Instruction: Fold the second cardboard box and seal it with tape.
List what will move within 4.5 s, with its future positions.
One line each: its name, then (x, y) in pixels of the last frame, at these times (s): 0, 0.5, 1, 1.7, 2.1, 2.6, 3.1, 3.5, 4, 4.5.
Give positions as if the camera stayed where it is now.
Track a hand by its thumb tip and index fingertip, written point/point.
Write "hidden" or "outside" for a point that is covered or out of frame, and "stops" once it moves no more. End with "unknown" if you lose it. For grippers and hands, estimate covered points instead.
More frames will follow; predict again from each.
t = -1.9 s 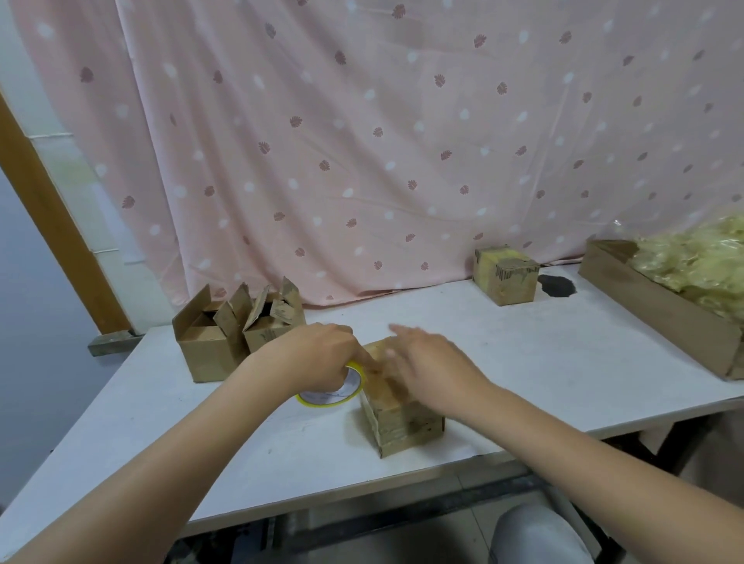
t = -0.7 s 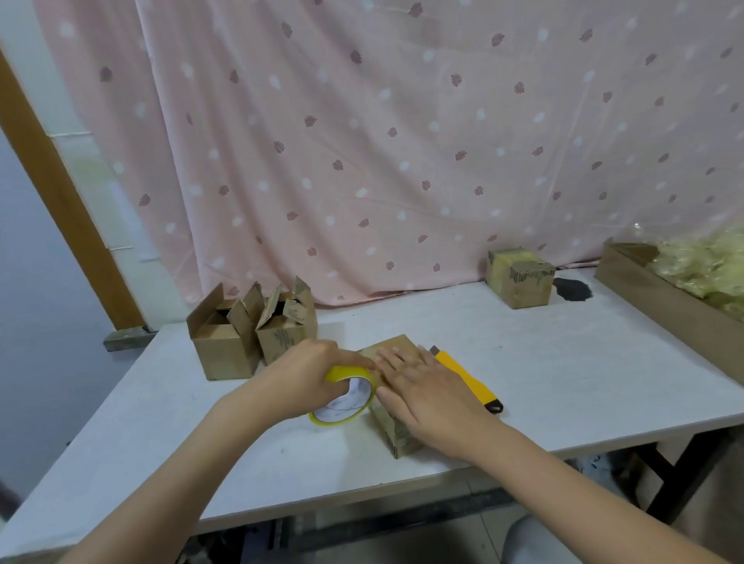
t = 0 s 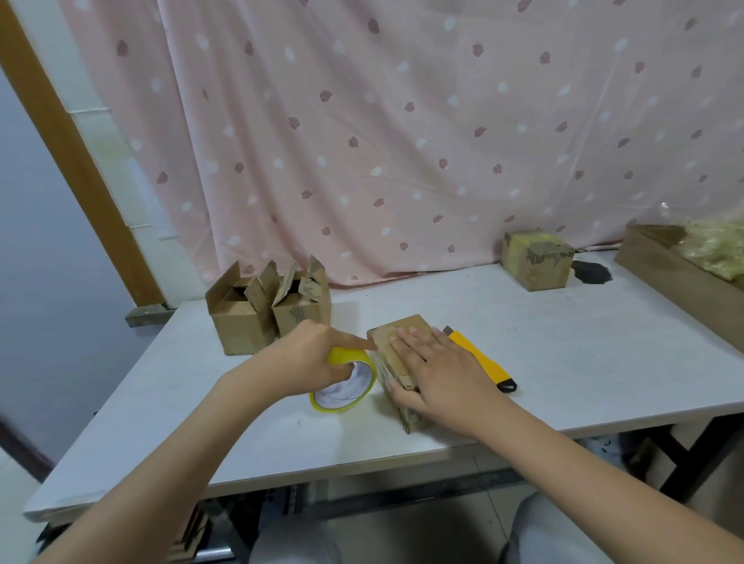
small closed cardboard box: (408, 372) (412, 375) (416, 377) (424, 382) (425, 381) (422, 378) (413, 372) (422, 378) (417, 379) (415, 380)
yellow tape roll: (344, 379) (352, 395) (361, 396) (360, 393) (360, 386) (344, 373) (323, 375) (352, 377) (357, 379) (360, 383)
left hand: (347, 359)/(382, 342) (353, 369)/(394, 341) (368, 368)/(393, 335) (367, 378)/(358, 350) (371, 375)/(368, 344) (349, 354)/(368, 326) (325, 354)/(359, 344) (350, 354)/(392, 350) (355, 360)/(391, 348) (364, 362)/(391, 349)
right hand: (388, 377)/(395, 337) (383, 363)/(392, 330) (408, 331)/(428, 353) (385, 348)/(418, 345) (375, 348)/(409, 336) (393, 336)/(426, 340) (408, 328)/(435, 348) (435, 343)/(441, 353) (391, 363)/(396, 352) (393, 359)/(405, 339)

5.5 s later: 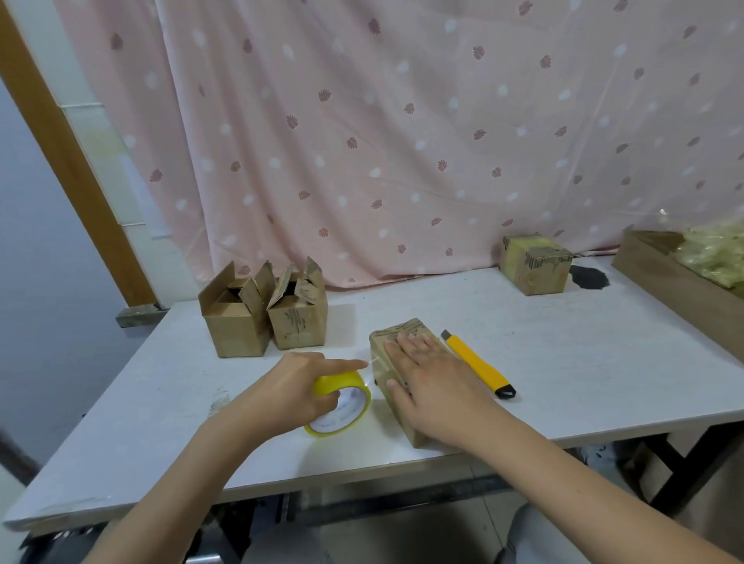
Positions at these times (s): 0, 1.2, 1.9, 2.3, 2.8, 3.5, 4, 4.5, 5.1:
small closed cardboard box: (412, 381) (422, 389) (411, 388) (412, 392) (408, 395) (414, 392) (420, 397) (416, 397) (413, 389)
yellow tape roll: (338, 404) (354, 404) (323, 390) (333, 394) (348, 397) (358, 402) (353, 400) (332, 414) (335, 384)
left hand: (336, 387)/(369, 359) (350, 396)/(361, 371) (321, 376)/(357, 357) (331, 373)/(375, 358) (339, 373)/(388, 358) (355, 373)/(389, 353) (349, 394)/(372, 354) (340, 395)/(371, 364) (327, 377)/(350, 352)
right hand: (388, 372)/(387, 328) (370, 364)/(405, 341) (399, 349)/(424, 356) (407, 360)/(430, 365) (389, 376)/(392, 352) (392, 358)/(413, 360) (378, 356)/(402, 345) (385, 355)/(393, 357) (384, 349)/(414, 354)

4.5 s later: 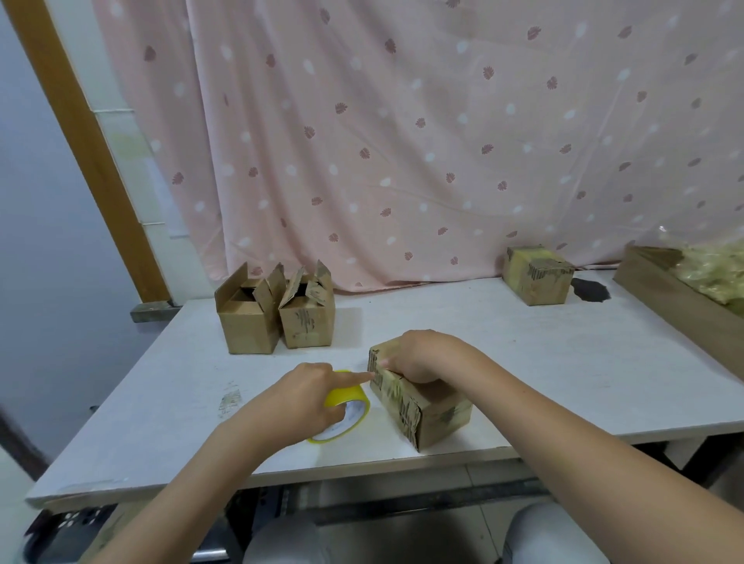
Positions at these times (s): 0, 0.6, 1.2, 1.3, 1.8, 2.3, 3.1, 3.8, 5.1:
yellow tape roll: (339, 409) (344, 380) (334, 386) (340, 386) (351, 393) (355, 393) (354, 389) (323, 411) (367, 374)
left hand: (347, 392)/(378, 363) (337, 373)/(359, 350) (327, 366)/(376, 352) (331, 365)/(380, 352) (341, 371)/(394, 358) (345, 373)/(394, 355) (348, 387)/(374, 346) (323, 393)/(362, 364) (357, 352)/(405, 341)
right hand: (391, 356)/(398, 358) (391, 349)/(419, 355) (406, 348)/(430, 364) (410, 347)/(431, 363) (423, 354)/(430, 362) (401, 372)/(405, 338) (388, 397)/(386, 341) (399, 390)/(386, 338) (429, 352)/(408, 327)

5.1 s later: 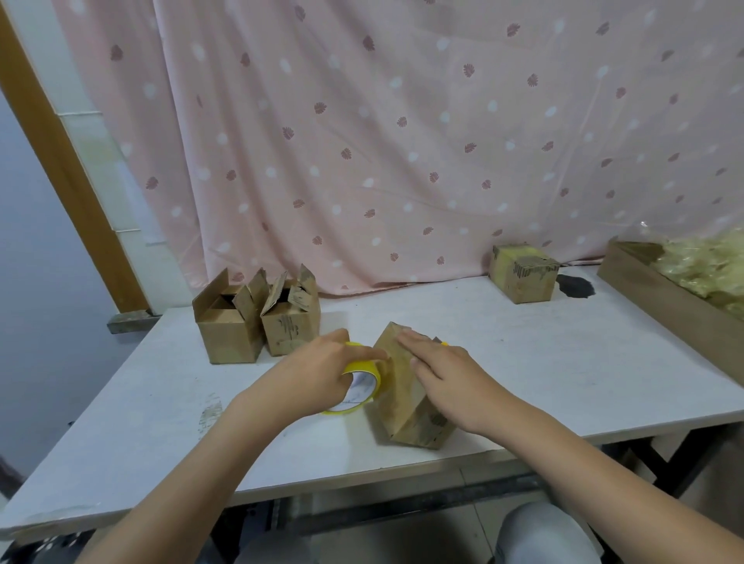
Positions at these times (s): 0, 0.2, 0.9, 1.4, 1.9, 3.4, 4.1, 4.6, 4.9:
small closed cardboard box: (410, 392) (412, 392) (424, 399) (425, 395) (403, 395) (417, 398) (409, 402) (412, 399) (415, 401)
yellow tape roll: (352, 381) (351, 386) (347, 410) (345, 397) (317, 391) (356, 375) (329, 412) (331, 419) (340, 418)
left hand: (342, 360)/(391, 345) (340, 368)/(388, 352) (353, 384)/(389, 370) (333, 385)/(370, 357) (309, 375)/(356, 354) (347, 353)/(393, 338) (327, 380)/(380, 355) (325, 383)/(378, 355) (331, 384)/(383, 355)
right hand: (414, 357)/(394, 332) (409, 349)/(399, 327) (375, 343)/(414, 329) (389, 358)/(423, 356) (393, 354)/(417, 364) (390, 427)/(392, 350) (382, 431)/(388, 352) (368, 415)/(375, 362) (386, 388)/(406, 350)

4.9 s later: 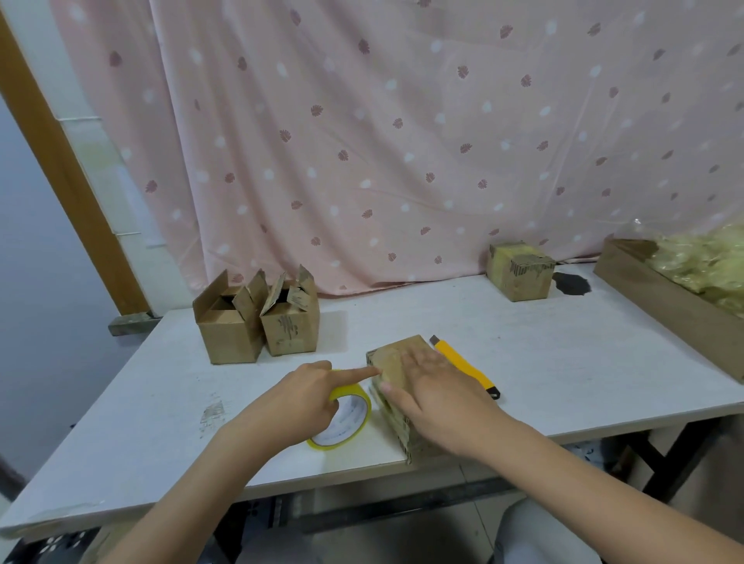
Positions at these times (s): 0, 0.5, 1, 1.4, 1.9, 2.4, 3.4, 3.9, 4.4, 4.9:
yellow tape roll: (339, 415) (344, 413) (334, 390) (321, 388) (324, 383) (321, 386) (353, 402) (353, 398) (343, 400) (312, 408)
left hand: (330, 382)/(381, 353) (348, 404)/(370, 361) (317, 377)/(364, 356) (307, 371)/(360, 354) (307, 360)/(364, 346) (305, 362)/(365, 343) (338, 384)/(386, 362) (349, 391)/(380, 352) (331, 396)/(374, 365) (324, 386)/(359, 359)
right hand: (384, 385)/(403, 348) (377, 371)/(404, 366) (382, 359)/(412, 352) (393, 349)/(416, 357) (400, 354)/(418, 367) (404, 353)/(419, 369) (392, 379)/(397, 346) (390, 396)/(391, 346) (395, 388)/(391, 342) (406, 364)/(406, 335)

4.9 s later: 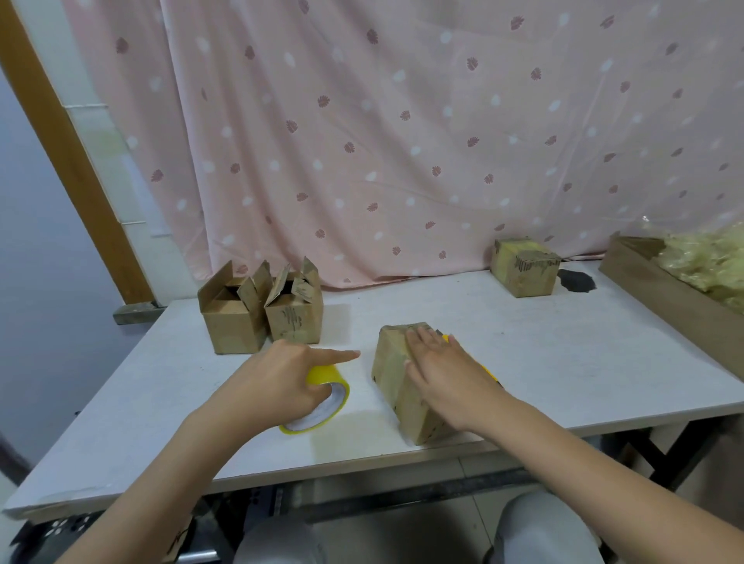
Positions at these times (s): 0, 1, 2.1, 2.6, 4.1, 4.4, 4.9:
small closed cardboard box: (414, 385) (426, 374) (417, 388) (417, 389) (407, 392) (415, 393) (407, 397)
yellow tape roll: (316, 398) (359, 382) (351, 372) (350, 375) (337, 406) (346, 405) (335, 404)
left hand: (328, 376)/(363, 351) (350, 359)/(399, 337) (358, 351)/(393, 341) (359, 351)/(394, 344) (333, 383)/(376, 356) (347, 387)/(377, 355) (342, 395)/(337, 354)
right hand: (410, 357)/(410, 328) (445, 335)/(423, 332) (408, 367)/(397, 348) (402, 372)/(388, 343) (400, 368)/(392, 336) (381, 350)/(411, 350) (368, 371)/(395, 363)

